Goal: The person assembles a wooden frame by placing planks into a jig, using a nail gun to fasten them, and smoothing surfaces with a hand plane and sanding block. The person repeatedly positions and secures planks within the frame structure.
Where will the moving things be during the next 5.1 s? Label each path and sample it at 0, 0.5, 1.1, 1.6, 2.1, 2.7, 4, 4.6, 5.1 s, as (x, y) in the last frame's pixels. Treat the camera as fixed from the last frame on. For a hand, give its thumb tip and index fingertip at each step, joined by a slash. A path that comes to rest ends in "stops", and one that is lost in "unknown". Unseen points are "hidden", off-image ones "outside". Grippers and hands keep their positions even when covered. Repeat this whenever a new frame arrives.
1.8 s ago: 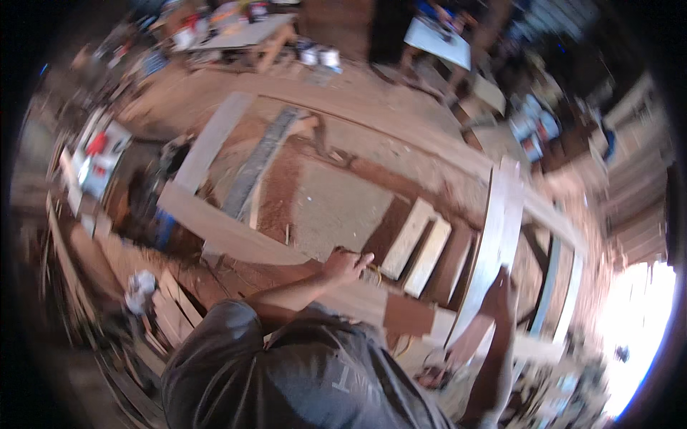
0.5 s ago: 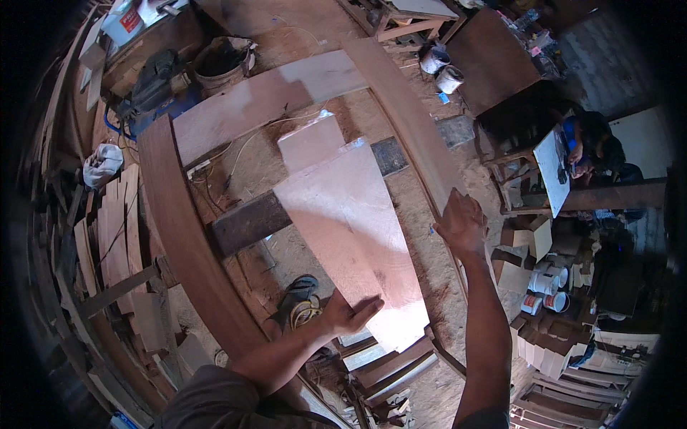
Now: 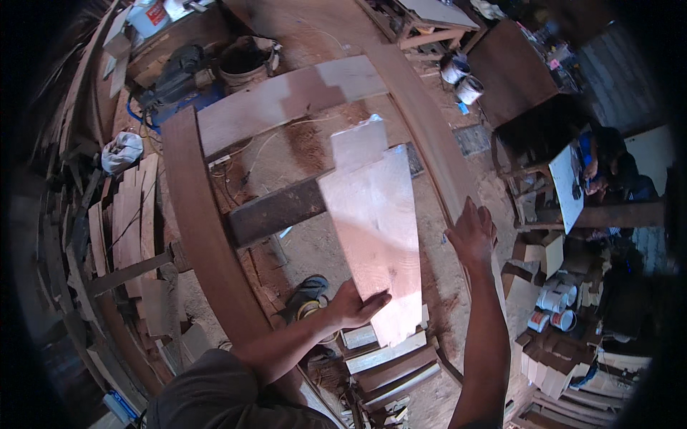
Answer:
wide wooden rail with tenons and a dark knot: (376, 234) (273, 140) (264, 130) (263, 136) (356, 219) (448, 412) (431, 409) (437, 400) (438, 403)
long grooved wooden stile: (448, 172) (454, 183) (465, 187) (482, 188) (498, 418) stops
left hand: (387, 295)/(387, 282) (254, 147)/(257, 137) (250, 136)/(251, 130) (236, 140)/(239, 128) (335, 234)/(341, 218) (431, 418)/(423, 402) (419, 413)/(414, 400) (419, 410)/(412, 396) (459, 385)/(442, 382)
right hand: (449, 234)/(472, 199) (450, 234)/(473, 202) (457, 232)/(480, 201) (468, 223)/(491, 196) (451, 315)/(454, 290) (455, 421)/(453, 413) (442, 416)/(434, 409) (438, 410)/(431, 405) (437, 411)/(428, 409)

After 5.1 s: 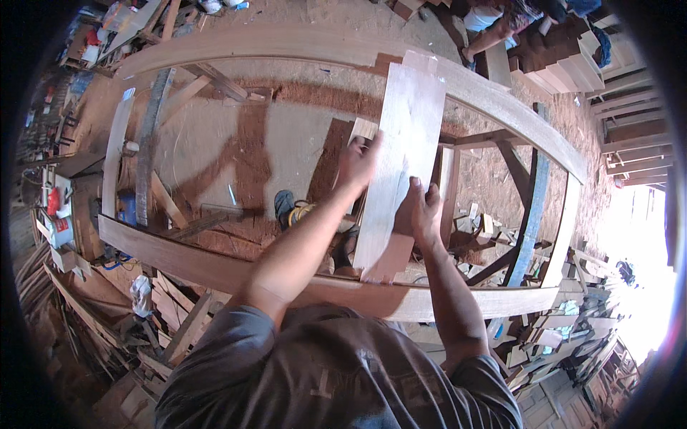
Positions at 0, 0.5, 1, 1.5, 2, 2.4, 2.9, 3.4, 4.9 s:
long grooved wooden stile: (349, 48) (355, 51) (354, 42) (368, 40) (370, 48) (368, 53) (364, 60) (364, 66) (373, 69)
left hand: (377, 129)/(367, 147) (291, 39)/(291, 40) (296, 29)/(294, 29) (301, 23)/(299, 24) (297, 31)/(294, 32) (293, 35)/(289, 39) (289, 44)/(286, 46) (286, 51)/(285, 52) (325, 58)/(318, 60)
right hand: (417, 178)/(415, 187) (419, 188)/(416, 194) (413, 192)/(410, 197) (410, 195)/(409, 205) (412, 197)/(411, 208) (412, 197)/(412, 209) (412, 196)/(411, 206) (412, 194)/(413, 207) (410, 169)/(413, 176)

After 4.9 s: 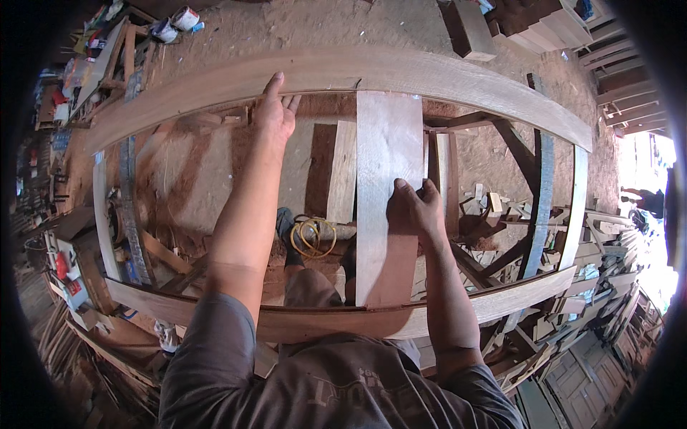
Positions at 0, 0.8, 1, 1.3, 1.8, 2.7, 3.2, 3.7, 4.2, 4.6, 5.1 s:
wide wooden rail with tenons and a dark knot: (389, 193) (386, 196) (389, 201) (393, 201) (382, 211) stops
long grooved wooden stile: (343, 69) (333, 72) (288, 76) (253, 59) (253, 59) (253, 59) (253, 59) (253, 59) (252, 86) (254, 88) (237, 89)
left hand: (283, 75)/(278, 76) (280, 81)/(281, 84) (291, 90)/(300, 98) (218, 246)/(217, 252) (197, 295)/(182, 287) (129, 317)/(125, 314) (132, 300)/(133, 300) (96, 207)/(99, 212) (110, 136)/(120, 141) (107, 130)/(118, 132) (103, 121)/(113, 124)
right hand: (401, 182)/(407, 187) (404, 180)/(410, 178) (409, 178)/(413, 176) (413, 174)/(426, 167) (313, 204)/(332, 187) (156, 294)/(144, 273) (143, 285)/(140, 270) (155, 279)/(161, 273) (119, 232)/(129, 234) (114, 208)/(125, 212) (114, 210)/(125, 218)

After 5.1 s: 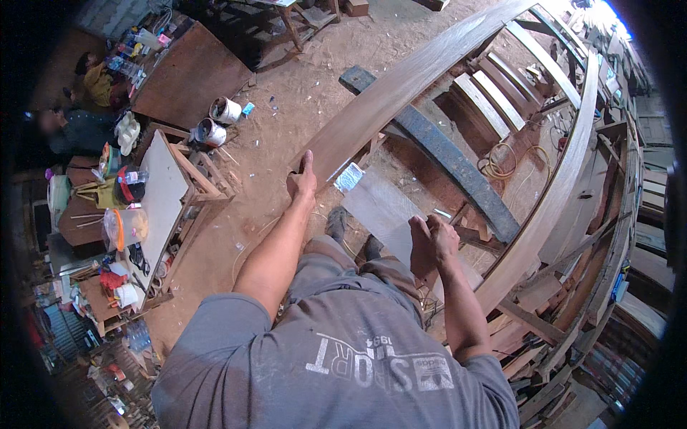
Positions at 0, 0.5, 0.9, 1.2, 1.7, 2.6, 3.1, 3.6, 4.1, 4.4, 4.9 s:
long grooved wooden stile: (413, 77) (412, 80) (410, 82) (411, 88) (421, 85) (405, 87) (397, 83) (403, 76) (409, 77) (444, 57) (454, 53)
long grooved wooden stile: (567, 172) (567, 172) (567, 172) (567, 172) (567, 172) (558, 200) (557, 187) (554, 190) (556, 189) (566, 176) (571, 175)
wide pale wooden rail with tenons: (403, 227) (399, 226) (399, 226) (397, 226) (400, 230) (412, 238) stops
left hand: (311, 151)/(305, 168) (314, 155)/(307, 171) (314, 157)/(308, 176) (320, 162)/(311, 178) (327, 169)/(317, 186) (426, 61)/(403, 51) (435, 85)/(412, 61) (394, 106)/(397, 89) (395, 106)/(398, 87) (400, 108)/(401, 88) (385, 131)/(388, 106)
right hand: (419, 221)/(429, 225) (419, 220)/(431, 227) (420, 221)/(431, 225) (420, 223)/(428, 223) (418, 221)/(428, 226) (560, 235)/(554, 236) (550, 212)/(546, 216) (513, 244)/(531, 241) (514, 242)/(531, 241) (511, 240)/(528, 240) (493, 265)/(512, 268)

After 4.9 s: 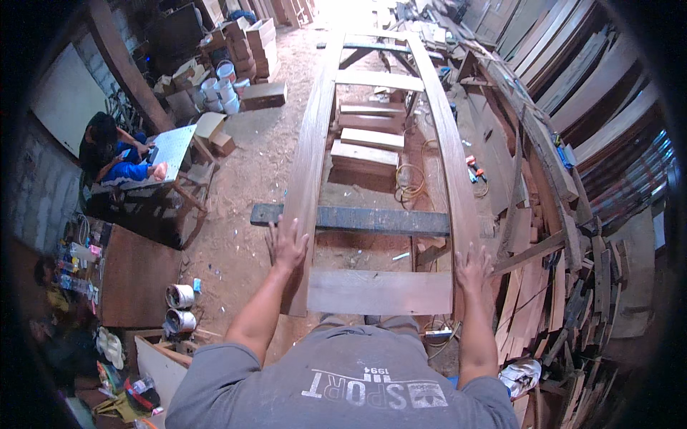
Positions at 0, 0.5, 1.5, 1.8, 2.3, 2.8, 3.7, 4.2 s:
long grooved wooden stile: (311, 139) (305, 151) (301, 163) (322, 161) (322, 161) (322, 161) (322, 161) (308, 174)
long grooved wooden stile: (451, 145) (447, 156) (452, 178) (467, 128) stops
hatchet-style hammer with wooden handle: hidden hidden hidden hidden outside outside outside (493, 319)
left hand: (307, 238)/(295, 219) (290, 270)/(275, 254) (277, 271)/(265, 269) (357, 288)/(348, 305) outside unknown
right hand: (458, 255)/(474, 242) (467, 276)/(485, 272) (469, 291)/(477, 288) (469, 346)/(461, 344) (379, 396)/(380, 393) outside (423, 424)/(419, 425) (492, 322)/(492, 324)

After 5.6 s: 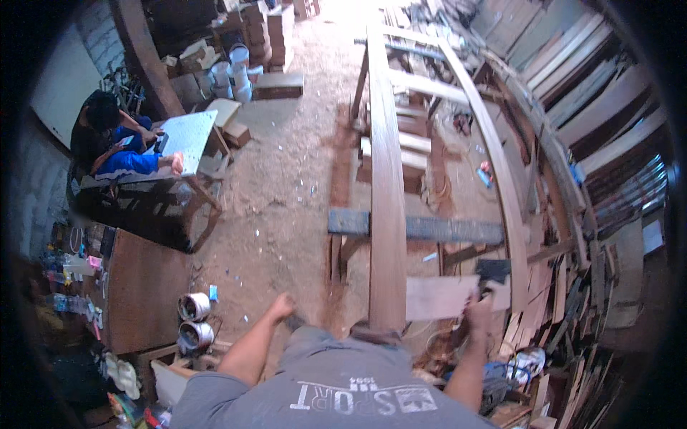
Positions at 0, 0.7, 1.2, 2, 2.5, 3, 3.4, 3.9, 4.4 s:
long grooved wooden stile: (494, 150) (494, 150) (494, 150) (494, 150) (494, 150) (456, 59) (441, 54) stops
hatchet-style hammer with wooden handle: (488, 281) (393, 197) (385, 126) (379, 85) (366, 102) (347, 52) (335, 29) (349, 28) (348, 29)
left hand: (298, 303)/(296, 301) (241, 261)/(240, 264) (223, 170)/(215, 188) (287, 67)/(281, 72) (377, 21)/(375, 23) (439, 38)/(441, 39) (446, 55)/(453, 57) stops
right hand: (475, 285)/(478, 289) (386, 206)/(402, 203) (378, 132)/(389, 136) (371, 83)/(378, 91) (364, 97)/(366, 106) (353, 54)/(350, 55) (333, 30)/(336, 27) (347, 29)/(350, 26) (347, 31)/(349, 28)

